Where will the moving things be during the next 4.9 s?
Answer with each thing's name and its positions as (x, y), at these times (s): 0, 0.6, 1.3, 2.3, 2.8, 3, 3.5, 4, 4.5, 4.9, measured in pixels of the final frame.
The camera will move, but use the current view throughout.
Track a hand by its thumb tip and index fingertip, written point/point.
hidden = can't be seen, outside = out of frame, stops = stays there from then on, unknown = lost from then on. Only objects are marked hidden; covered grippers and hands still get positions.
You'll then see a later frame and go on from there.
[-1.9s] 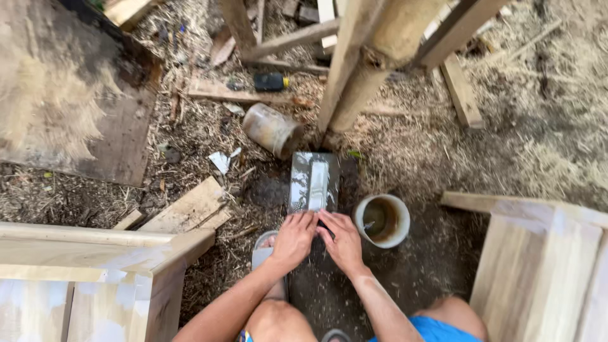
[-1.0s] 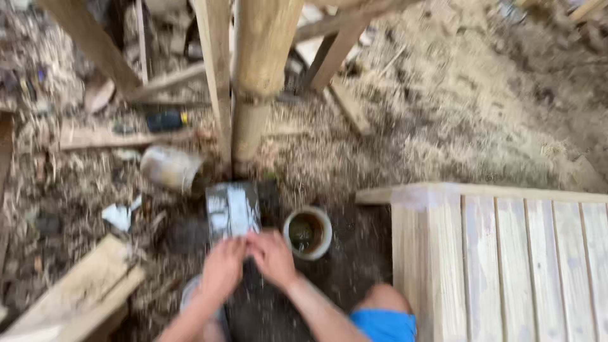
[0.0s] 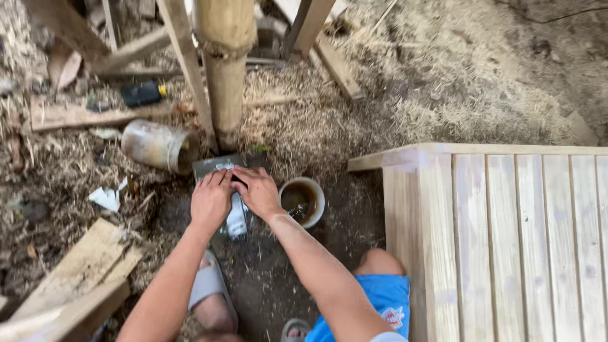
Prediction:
black blade-sharpening holder with metal blades: (234, 179) (238, 216) (233, 195) (247, 220) (277, 209) (291, 211) (327, 174) (334, 184) (337, 189) (331, 188)
left hand: (229, 206)/(230, 192) (232, 225)/(231, 207) (234, 218)/(234, 202) (246, 225)/(237, 209) (275, 239)/(273, 215) (286, 233)/(287, 199) (339, 173)/(331, 163) (339, 193)/(327, 176) (344, 199)/(334, 183) (336, 192)/(326, 178)
right hand: (238, 202)/(237, 189) (237, 220)/(236, 206) (244, 211)/(238, 198) (256, 218)/(256, 201) (289, 211)/(281, 210) (310, 199)/(293, 199) (345, 187)/(336, 172) (353, 180)/(335, 175) (348, 167)/(328, 169) (340, 164)/(322, 163)

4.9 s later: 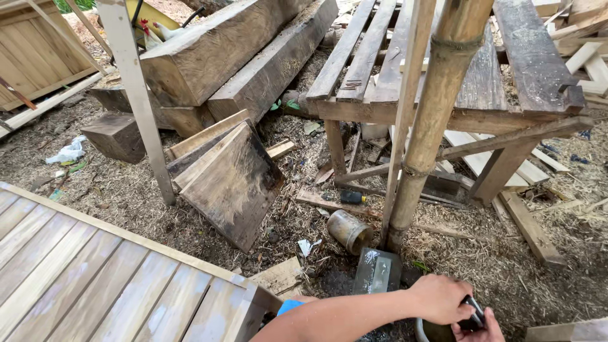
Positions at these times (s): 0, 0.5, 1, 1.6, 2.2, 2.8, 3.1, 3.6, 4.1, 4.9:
black blade-sharpening holder with metal blades: (471, 314) (469, 302) (473, 303) (472, 304) (474, 306) (476, 305) (479, 301) (477, 316) (473, 301) (486, 325)
left hand: (470, 310)/(464, 295) (475, 266)/(454, 289) (478, 273)/(460, 288) (477, 277)/(460, 291) (482, 282)/(458, 296) (478, 277)/(467, 289) (484, 291)/(468, 288) (480, 315)/(471, 301) (478, 285)/(457, 293) (486, 290)/(472, 300)
right hand: (491, 298)/(470, 290) (462, 306)/(483, 302) (464, 306)/(483, 302) (465, 307)/(479, 303) (467, 308)/(480, 303) (467, 308)/(482, 304) (481, 312)/(482, 304) (501, 316)/(479, 310) (465, 312)/(471, 304) (472, 326)/(486, 321)

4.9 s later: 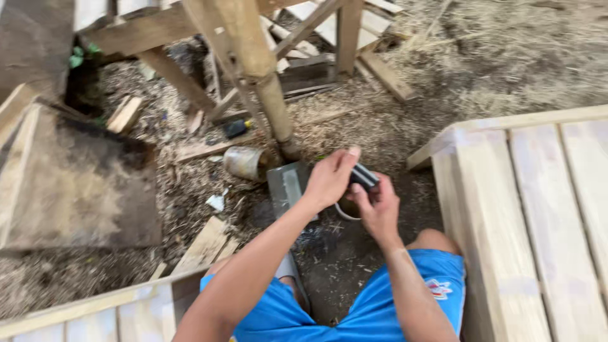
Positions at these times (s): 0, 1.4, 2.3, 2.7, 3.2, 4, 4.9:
black blade-sharpening holder with metal blades: (361, 177) (353, 170) (357, 179) (350, 171) (347, 173) (344, 174) (347, 178)
left hand: (349, 150)/(345, 163) (358, 163)/(353, 162) (365, 179)/(349, 176) (358, 168)/(343, 168) (348, 146)/(334, 166) (354, 161)/(337, 163) (353, 160)/(337, 168)
right hand: (353, 184)/(362, 172) (364, 173)/(356, 165) (370, 169)/(361, 177) (366, 171)/(353, 171) (341, 185)/(355, 169) (332, 188)/(333, 177) (333, 188)/(333, 177)

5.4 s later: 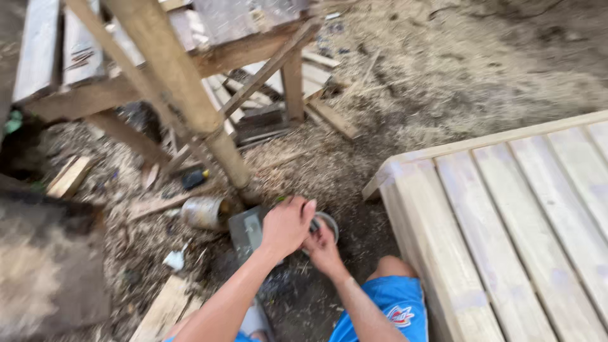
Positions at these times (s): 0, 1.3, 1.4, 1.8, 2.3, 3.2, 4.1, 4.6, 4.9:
black blade-sharpening holder with metal blades: (311, 221) (309, 216) (311, 219) (317, 221) (313, 219) (306, 211) (253, 235) (266, 242) (267, 248)
left hand: (309, 203)/(301, 208) (310, 223)/(302, 207) (310, 224)/(303, 210) (316, 229)/(306, 217) (313, 224)/(304, 213) (311, 198)/(298, 205) (255, 249)/(241, 236) (272, 254)/(262, 239) (271, 255)/(268, 244)
right hand: (300, 232)/(301, 218) (328, 214)/(306, 220) (333, 211)/(310, 216) (335, 209)/(316, 216) (326, 214)/(313, 217) (309, 222)/(310, 218) (336, 227)/(331, 228) (327, 226)/(322, 228) (273, 244)/(270, 239)

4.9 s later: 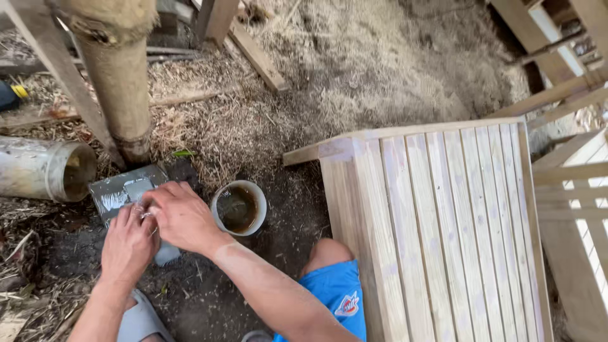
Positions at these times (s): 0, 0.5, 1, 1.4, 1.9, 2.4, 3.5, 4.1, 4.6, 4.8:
black blade-sharpening holder with metal blades: (147, 213) (132, 219) (146, 227) (161, 237) (148, 229) (137, 194) (135, 196) (124, 184) (130, 185) (115, 192)
left hand: (155, 222)/(151, 207) (142, 239)/(128, 217) (147, 245)/(131, 223) (146, 242)/(142, 219) (135, 240)/(135, 215) (139, 227)/(142, 208) (139, 205)/(123, 185) (129, 195)/(112, 181) (136, 194)/(113, 181) (130, 184)/(108, 171)
right hand: (164, 210)/(157, 201) (143, 227)/(136, 209) (158, 226)/(150, 207) (161, 228)/(147, 209) (147, 223)/(133, 208) (153, 218)/(145, 203) (148, 197)/(144, 181) (142, 193)/(132, 173) (142, 193)/(131, 174) (135, 191)/(123, 172)

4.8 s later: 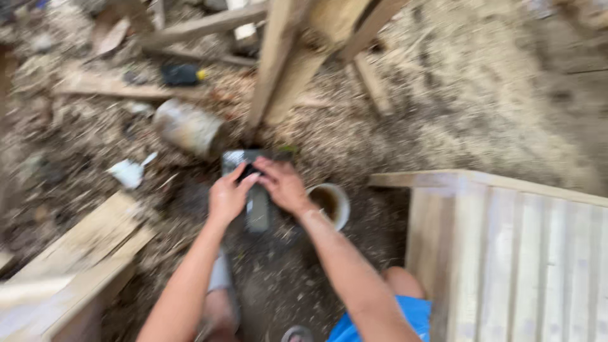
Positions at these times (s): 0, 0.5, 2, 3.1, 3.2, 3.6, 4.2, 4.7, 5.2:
black blade-sharpening holder with metal blades: (250, 172) (246, 179) (253, 172) (249, 160) (249, 160) (255, 165) (262, 172) (263, 190) (258, 176)
left hand: (259, 170)/(245, 156) (249, 180)/(235, 166) (256, 184)/(244, 165) (233, 154)/(246, 161) (229, 151)/(233, 167) (258, 154)/(258, 163) (251, 186)/(252, 169) (251, 212)/(257, 189) (245, 205)/(254, 183)
right hand: (259, 176)/(256, 160) (253, 183)/(251, 167) (328, 192)/(318, 192) (285, 161)/(275, 156) (293, 161)/(285, 158) (300, 169)/(293, 168) (267, 182)/(262, 164) (267, 205)/(262, 187) (262, 198)/(259, 180)

